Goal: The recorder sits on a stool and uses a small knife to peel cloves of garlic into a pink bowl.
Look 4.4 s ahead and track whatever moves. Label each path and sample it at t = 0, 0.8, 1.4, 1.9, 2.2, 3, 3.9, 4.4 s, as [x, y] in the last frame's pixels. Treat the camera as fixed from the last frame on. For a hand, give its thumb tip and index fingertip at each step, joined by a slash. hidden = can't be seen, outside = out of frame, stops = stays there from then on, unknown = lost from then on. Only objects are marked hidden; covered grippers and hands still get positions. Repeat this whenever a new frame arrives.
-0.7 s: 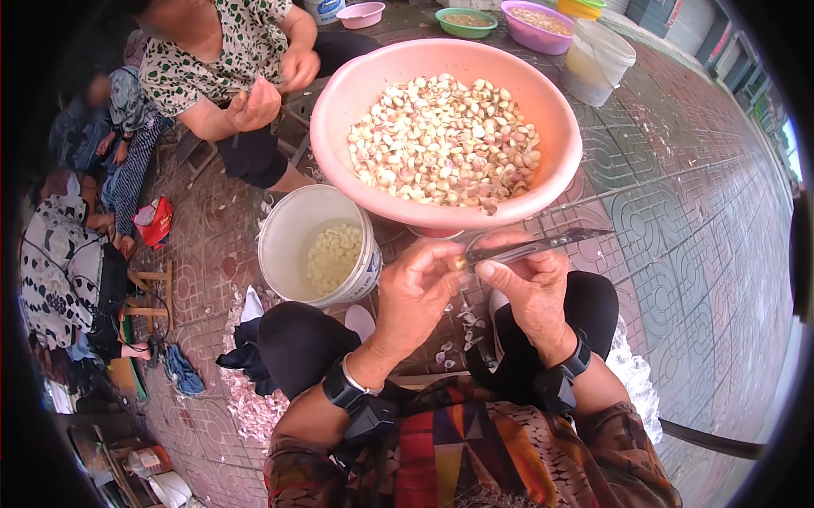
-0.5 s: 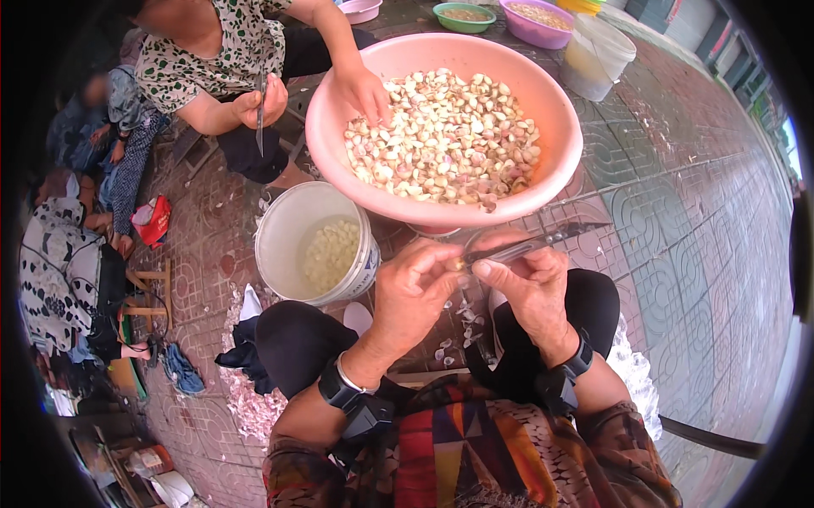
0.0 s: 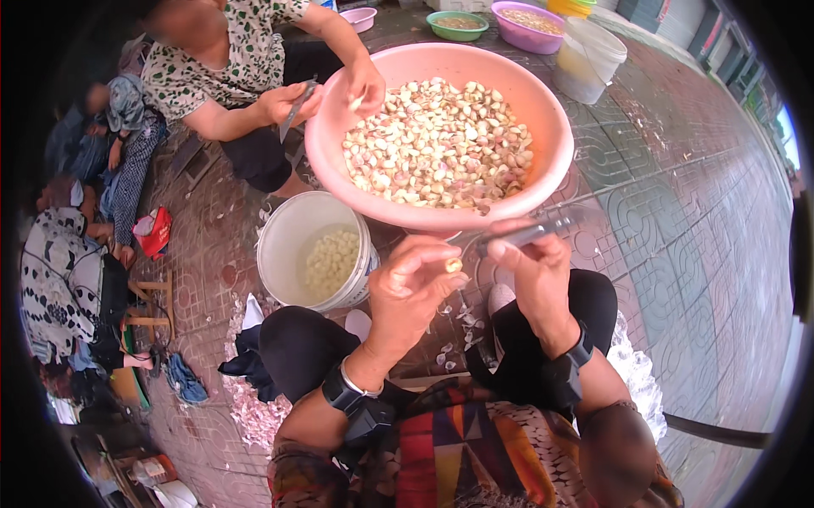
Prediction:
small metal knife: [527, 234] [527, 229] [532, 238] [535, 257] [529, 276] [522, 254] [501, 277] [486, 281]
garlic clove: [453, 265] [451, 265] [458, 267] [448, 261] [452, 261] [454, 271] [456, 272] [435, 263]
left hand: [464, 276]/[457, 251] [458, 272]/[453, 246] [451, 270]/[459, 248] [440, 268]/[451, 242] [446, 267]/[455, 246] [461, 286]/[463, 255] [463, 276]/[462, 257] [419, 252]/[445, 246]
right hand: [493, 247]/[494, 233] [487, 243]/[489, 232] [483, 260]/[485, 242] [485, 278]/[490, 251] [472, 288]/[482, 263] [493, 267]/[489, 248] [475, 279]/[472, 274] [489, 284]/[487, 276]

